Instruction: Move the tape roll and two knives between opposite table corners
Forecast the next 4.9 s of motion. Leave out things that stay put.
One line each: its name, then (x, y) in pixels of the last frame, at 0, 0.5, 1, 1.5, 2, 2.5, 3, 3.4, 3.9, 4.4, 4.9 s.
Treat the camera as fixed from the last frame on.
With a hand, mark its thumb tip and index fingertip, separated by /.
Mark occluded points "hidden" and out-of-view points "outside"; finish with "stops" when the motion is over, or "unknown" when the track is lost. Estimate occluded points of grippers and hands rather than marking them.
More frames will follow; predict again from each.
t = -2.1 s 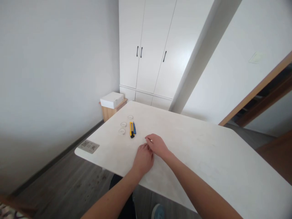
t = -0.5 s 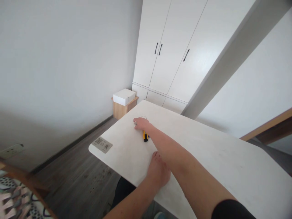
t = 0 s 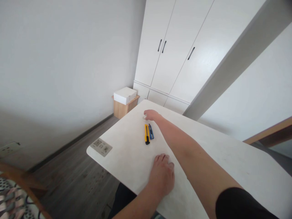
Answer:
clear tape roll: (145, 116) (144, 117) (165, 128) (215, 176) (208, 173) (209, 174) (218, 181) (222, 183) (210, 174) (226, 180) outside
clear tape roll: (144, 117) (144, 118) (164, 129) (211, 175) (204, 173) (205, 174) (214, 180) (218, 182) (208, 175) (224, 181) outside
clear tape roll: (144, 119) (144, 120) (164, 131) (212, 179) (204, 175) (205, 176) (214, 182) (218, 186) (208, 178) (223, 184) outside
right hand: (146, 119)/(144, 115) (145, 121)/(142, 118) (165, 133)/(161, 127) (215, 183)/(206, 170) (208, 180)/(199, 169) (209, 181)/(200, 169) (214, 186)/(206, 172) (219, 189)/(210, 174) (207, 182)/(200, 169) (225, 186)/(215, 173) (290, 200)/(280, 187)

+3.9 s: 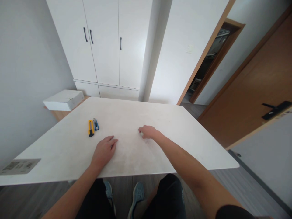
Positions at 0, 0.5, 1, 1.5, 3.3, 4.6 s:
yellow utility knife: (91, 128) (91, 128) (91, 128) (91, 128) (81, 133) (191, 133)
clear tape roll: (141, 132) (151, 131) (184, 120) stops
clear tape roll: (141, 133) (151, 132) (184, 121) stops
clear tape roll: (141, 135) (151, 134) (183, 122) stops
right hand: (143, 138)/(140, 133) (154, 135)/(150, 130) (183, 124)/(181, 121) (181, 125)/(182, 120) (89, 130)/(88, 131) (171, 128)/(168, 126)

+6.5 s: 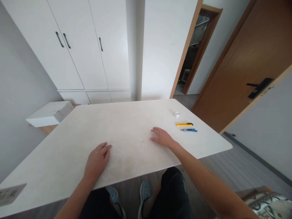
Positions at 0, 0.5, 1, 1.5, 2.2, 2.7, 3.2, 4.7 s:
yellow utility knife: (184, 125) (184, 125) (184, 125) (184, 125) (184, 125) (184, 125) (184, 125) (182, 116)
blue utility knife: (189, 130) (189, 130) (189, 130) (189, 130) (189, 130) (189, 130) (189, 130) (184, 117)
right hand: (152, 137)/(152, 130) (146, 141)/(148, 133) unknown

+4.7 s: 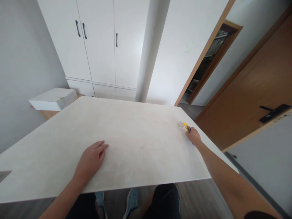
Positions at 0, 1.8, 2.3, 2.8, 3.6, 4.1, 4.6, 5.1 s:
yellow utility knife: (187, 127) (59, 121) (79, 117) (80, 130) stops
blue utility knife: (189, 129) (66, 119) (86, 128) (98, 132) stops
clear tape roll: (182, 126) (64, 131) (66, 130) stops
right hand: (187, 131)/(188, 130) (61, 127)/(72, 122) (80, 117)/(85, 116) (99, 122)/(100, 120) (151, 146)/(151, 140) stops

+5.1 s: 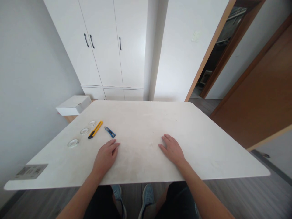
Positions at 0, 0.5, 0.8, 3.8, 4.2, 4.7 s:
clear tape roll: (73, 143) (73, 143) (73, 143) (85, 131) (93, 120) (92, 122)
clear tape roll: (84, 131) (84, 131) (84, 131) (84, 133) (92, 122) (91, 123)
right hand: (161, 144)/(161, 137) (161, 144)/(161, 137) (161, 144)/(162, 137) (84, 135)/(81, 131) (93, 123)/(90, 119) (93, 126)/(89, 122)

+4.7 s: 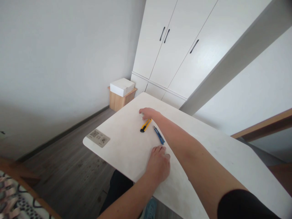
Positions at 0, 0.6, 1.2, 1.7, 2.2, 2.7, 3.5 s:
clear tape roll: (142, 114) (141, 116) (158, 117) (210, 165) (213, 168) (220, 170) (284, 202)
clear tape roll: (142, 116) (141, 117) (158, 118) (209, 166) (211, 169) (218, 171) (281, 202)
clear tape roll: (142, 117) (141, 119) (157, 120) (203, 165) (204, 167) (211, 170) (275, 202)
right hand: (143, 119)/(139, 113) (144, 120)/(139, 115) (158, 122)/(154, 116) (202, 165)/(195, 156) (199, 166)/(192, 155) (204, 166)/(197, 155) (268, 203)/(258, 190)

